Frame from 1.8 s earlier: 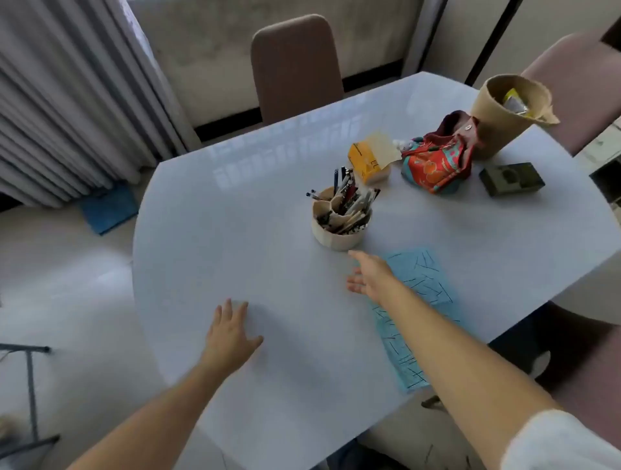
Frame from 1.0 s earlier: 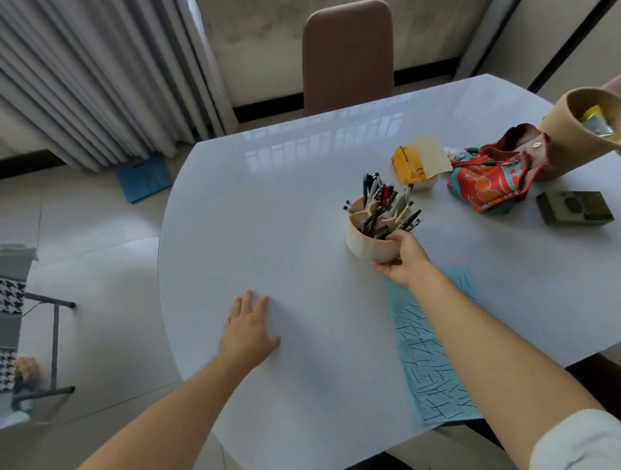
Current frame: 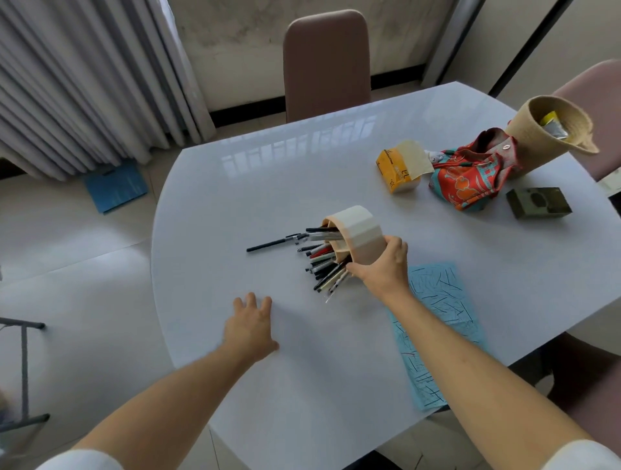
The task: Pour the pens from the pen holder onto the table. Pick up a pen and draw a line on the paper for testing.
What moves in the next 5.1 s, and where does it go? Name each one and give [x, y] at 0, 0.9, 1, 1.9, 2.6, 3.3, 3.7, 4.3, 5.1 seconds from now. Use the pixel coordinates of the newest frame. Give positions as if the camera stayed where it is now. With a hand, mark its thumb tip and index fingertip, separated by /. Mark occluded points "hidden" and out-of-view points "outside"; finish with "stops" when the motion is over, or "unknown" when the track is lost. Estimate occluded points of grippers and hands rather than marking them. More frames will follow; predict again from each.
cream round pen holder: [355, 235] [358, 231] [367, 225] [405, 218] stops
bunch of assorted pens: [323, 259] [302, 265] stops
translucent white pen: hidden [347, 324] [347, 324] [347, 324] [337, 329] [418, 332] [418, 335] [455, 290] [422, 277]
left hand: [278, 345]/[265, 307] [280, 343]/[266, 302] [280, 344]/[266, 304] [278, 345]/[266, 302] [278, 344]/[262, 301] [347, 353]/[349, 339] [392, 350]/[390, 356] [401, 334]/[395, 332] [401, 329]/[392, 328]
right hand: [347, 265]/[381, 242] [363, 269]/[386, 237] [368, 260]/[399, 233] [423, 230]/[421, 237] [363, 326]/[354, 319] [407, 338]/[406, 338] [412, 332]/[405, 341] [439, 290]/[436, 292] [410, 277]/[406, 279]

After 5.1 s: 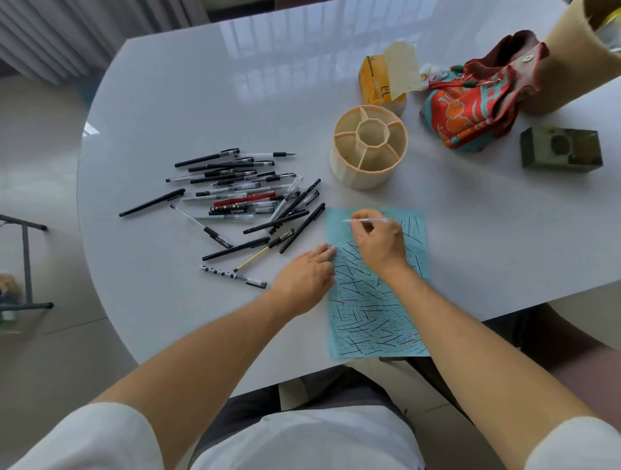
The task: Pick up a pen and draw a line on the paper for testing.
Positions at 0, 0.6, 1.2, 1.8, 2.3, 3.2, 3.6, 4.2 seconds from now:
translucent white pen: [367, 220] [367, 235] [364, 233] [292, 253] [249, 271] [173, 303] stops
black capped pen: [303, 228] [303, 228] [303, 228] [303, 228] [294, 237] [360, 257] [366, 220] [386, 221]
left hand: [335, 275]/[330, 273] [326, 250]/[325, 254] [333, 249]/[332, 252] [282, 287]/[281, 292] [183, 337]/[171, 338] [335, 270]/[328, 275] [334, 273]/[332, 266] [338, 276]/[331, 275]
right hand: [356, 220]/[354, 221] [355, 238]/[354, 240] [353, 234]/[352, 239] [303, 246]/[304, 254] [313, 225]/[302, 226] [357, 253]/[352, 260] [360, 220]/[356, 218] [380, 219]/[374, 221]

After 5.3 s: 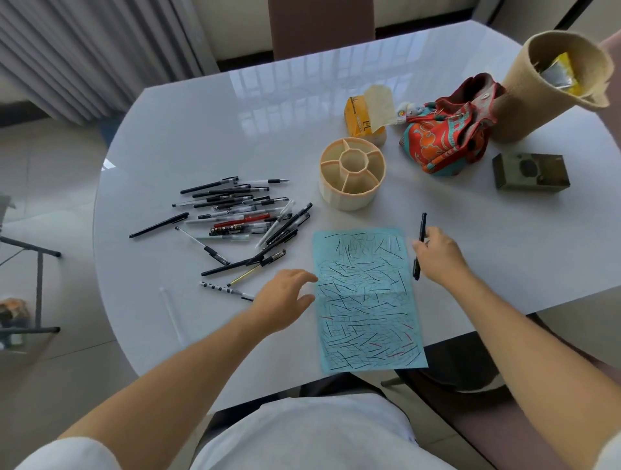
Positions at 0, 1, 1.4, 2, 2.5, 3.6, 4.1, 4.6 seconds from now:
yellow pen with black cap: [256, 267] [261, 267] [330, 266] [347, 239] [363, 235] [348, 267] [294, 273] [186, 316]
left hand: [313, 295]/[316, 278] [275, 325]/[285, 312] [304, 292]/[309, 299] [324, 292]/[323, 289] [325, 291]/[323, 290] [317, 285]/[315, 288] [282, 307]/[276, 321] [189, 344]/[181, 339]
right hand: [417, 240]/[420, 239] [281, 269]/[274, 265] [313, 275]/[311, 281] [335, 241]/[335, 241] [351, 236]/[349, 240] [333, 269]/[336, 271] [285, 281]/[290, 287] [237, 293]/[240, 287]

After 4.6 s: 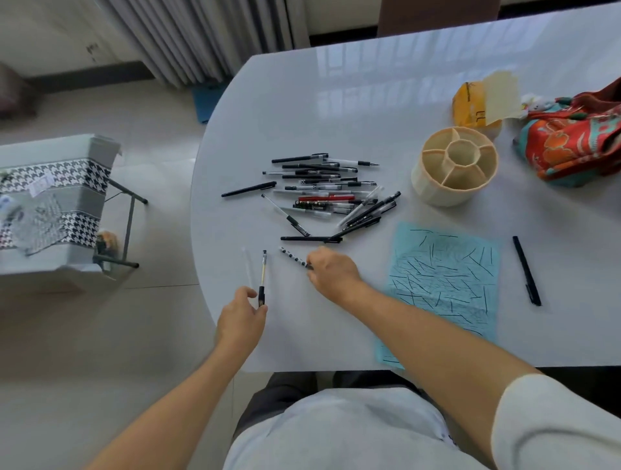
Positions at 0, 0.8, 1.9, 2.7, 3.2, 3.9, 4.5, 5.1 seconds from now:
white pen with black spots: [298, 260] [428, 282] [453, 245] [458, 266] [460, 266] [512, 266] stops
black capped pen: [356, 228] [356, 228] [356, 228] [356, 228] [356, 228] [356, 228] [351, 228] [417, 270]
left hand: [261, 305]/[255, 298] [390, 289]/[381, 294] [405, 289]/[393, 289] [411, 278]/[403, 280] [419, 290]/[415, 280] [382, 296]/[394, 268] [339, 298]/[345, 284] [386, 279]/[379, 285]
right hand: [312, 268]/[314, 263] [411, 279]/[404, 288] [437, 244]/[437, 246] [442, 264]/[441, 269] [453, 263]/[449, 266] [460, 241]/[449, 233] [363, 228]/[357, 223] [406, 271]/[402, 278]

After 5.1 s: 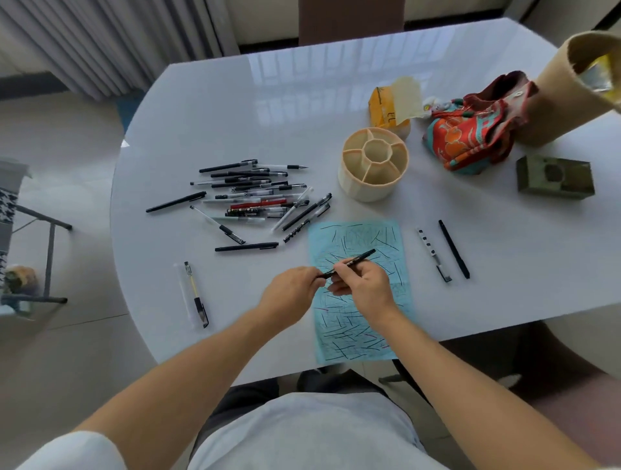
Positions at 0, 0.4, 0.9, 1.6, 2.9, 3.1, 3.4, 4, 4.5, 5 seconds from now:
black capped pen: [347, 264] [374, 252] [345, 244] [345, 251] [414, 246] [426, 250] stops
black pen with white pattern: [307, 223] [307, 223] [307, 223] [307, 223] [307, 223] [307, 223] [300, 235] [344, 252] [387, 237] [335, 244]
left hand: [321, 276]/[315, 282] [320, 270]/[310, 277] [318, 289]/[315, 285] [307, 274]/[308, 275] [305, 301]/[315, 281] [303, 299]/[313, 281] [305, 300]/[314, 282] [324, 273]/[326, 280] [296, 276]/[296, 279] [318, 282]/[316, 285]
right hand: [338, 265]/[336, 273] [367, 249]/[362, 259] [340, 246]/[335, 244] [345, 251]/[343, 251] [416, 255]/[422, 251] [377, 234]/[376, 223] [316, 226]/[305, 221] [333, 257]/[330, 260] [376, 238]/[370, 241] [324, 245]/[323, 245]

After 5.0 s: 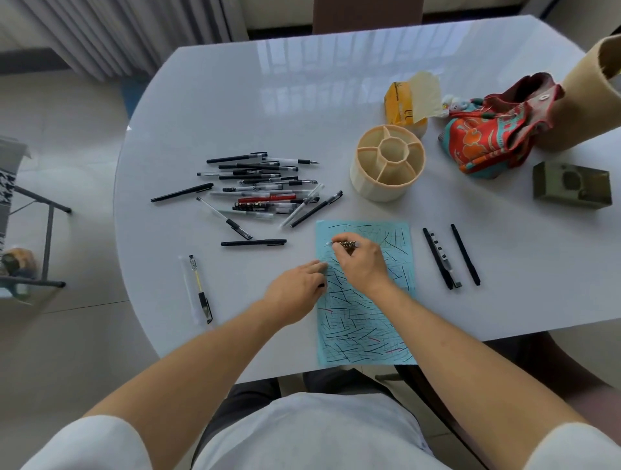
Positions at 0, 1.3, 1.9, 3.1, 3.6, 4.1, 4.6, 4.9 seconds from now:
black pen with white pattern: [344, 244] [380, 256] hidden [427, 256] stops
black capped pen: [316, 209] [316, 209] [316, 209] [360, 261] [368, 243] [351, 240] [363, 248] [361, 254]
left hand: [326, 283]/[323, 285] [341, 277]/[339, 262] [314, 294]/[326, 271] [334, 278]/[328, 289] [320, 286]/[317, 283] [322, 297]/[322, 291] [323, 290]/[321, 288] [319, 276]/[318, 280]
right hand: [334, 244]/[332, 244] [379, 252]/[376, 253] [382, 224]/[379, 213] [352, 259]/[345, 269] [356, 243]/[352, 241] [342, 241]/[339, 241] [351, 249]/[349, 248] [350, 256]/[347, 257]

